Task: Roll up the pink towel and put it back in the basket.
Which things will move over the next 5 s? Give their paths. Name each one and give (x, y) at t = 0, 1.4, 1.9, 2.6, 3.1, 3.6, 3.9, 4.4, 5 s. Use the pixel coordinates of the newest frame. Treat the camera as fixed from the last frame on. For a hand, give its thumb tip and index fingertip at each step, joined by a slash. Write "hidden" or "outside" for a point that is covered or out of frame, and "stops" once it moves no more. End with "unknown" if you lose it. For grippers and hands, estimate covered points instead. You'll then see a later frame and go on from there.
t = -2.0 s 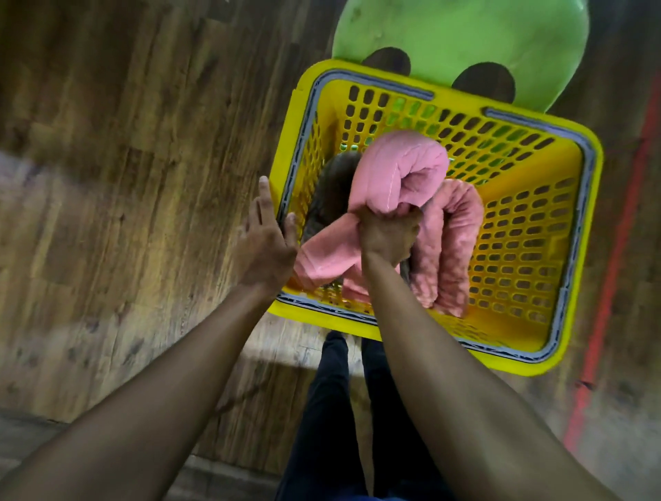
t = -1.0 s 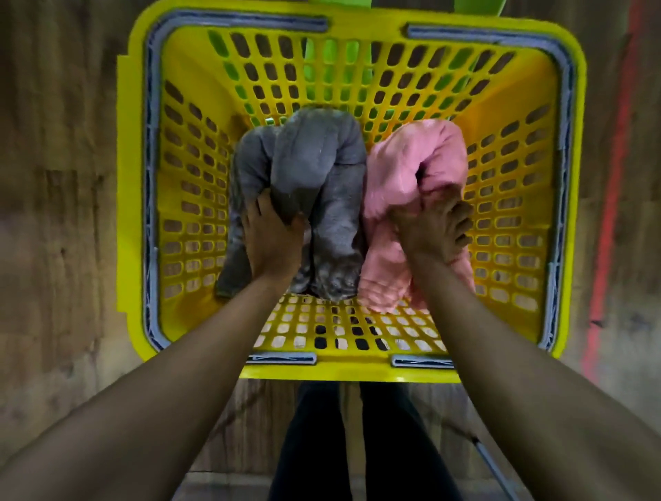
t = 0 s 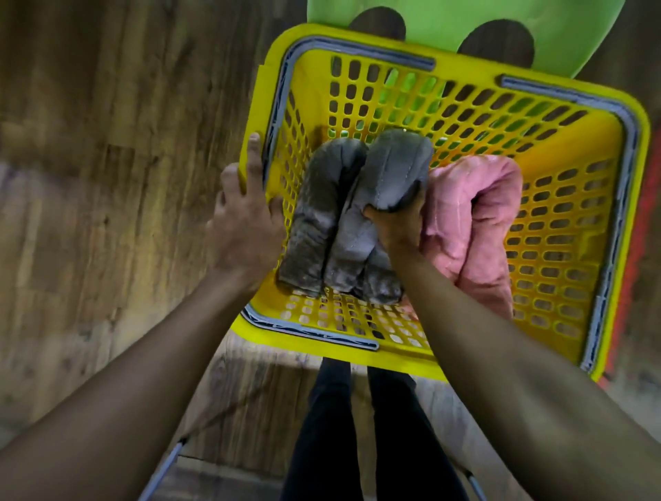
large gray rolled towel: (380, 212) (460, 222) (452, 230) (414, 213) (416, 212) (489, 223) (493, 241) stops
small gray rolled towel: (318, 215) (318, 215) (318, 215) (318, 215) (318, 215) (318, 215) (318, 215) (318, 215) (340, 214)
right hand: (363, 208)/(422, 187) (342, 230)/(361, 216) (414, 185)/(460, 176) (381, 206)/(443, 207) (394, 232)/(439, 222) (463, 228)/(521, 220) (449, 255)/(537, 252) (366, 227)/(379, 218) (353, 216)/(384, 212)

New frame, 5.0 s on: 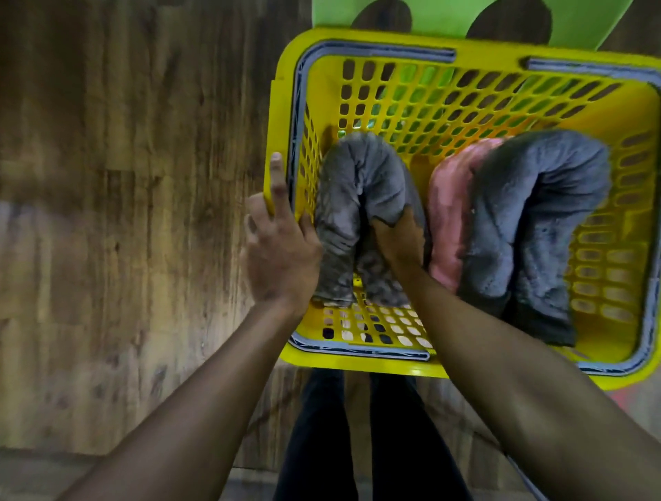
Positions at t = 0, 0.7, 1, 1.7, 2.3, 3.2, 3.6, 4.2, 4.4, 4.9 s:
large gray rolled towel: (529, 229) (529, 229) (529, 229) (529, 229) (529, 229) (529, 229) (533, 228) (514, 222) (527, 220) (396, 212)
small gray rolled towel: (365, 219) (369, 215) (381, 222) (371, 218) (389, 203) (375, 217) (382, 223) stops
right hand: (375, 218)/(405, 209) (337, 211)/(374, 214) (358, 227)/(396, 212) (357, 220)/(408, 204) (373, 204)/(431, 204) (347, 226)/(423, 205) (467, 202)/(486, 198) (473, 232)/(516, 223) (495, 229)/(530, 222) (368, 227)/(396, 214)

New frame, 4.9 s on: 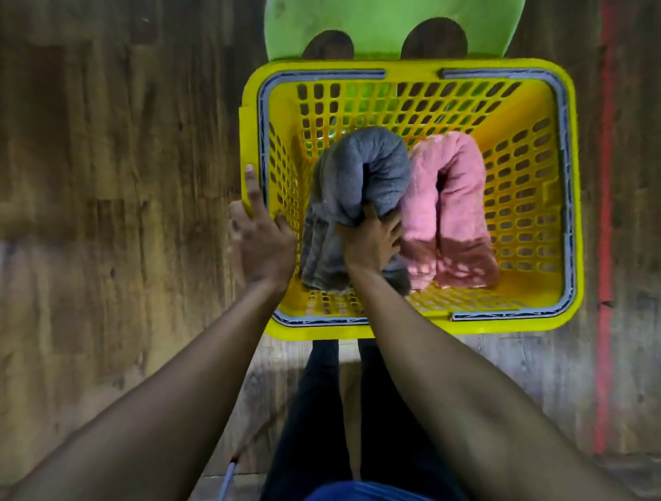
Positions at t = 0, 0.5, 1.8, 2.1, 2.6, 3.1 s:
left hand: (280, 211)/(243, 170) (280, 212)/(244, 170) (341, 232)/(321, 227) (348, 237)/(337, 243) (351, 233)/(314, 235) (328, 235)/(323, 230)
right hand: (337, 221)/(361, 208) (316, 234)/(352, 214) (362, 231)/(384, 215) (357, 239)/(376, 219) (370, 230)/(392, 215) (392, 232)/(403, 219)

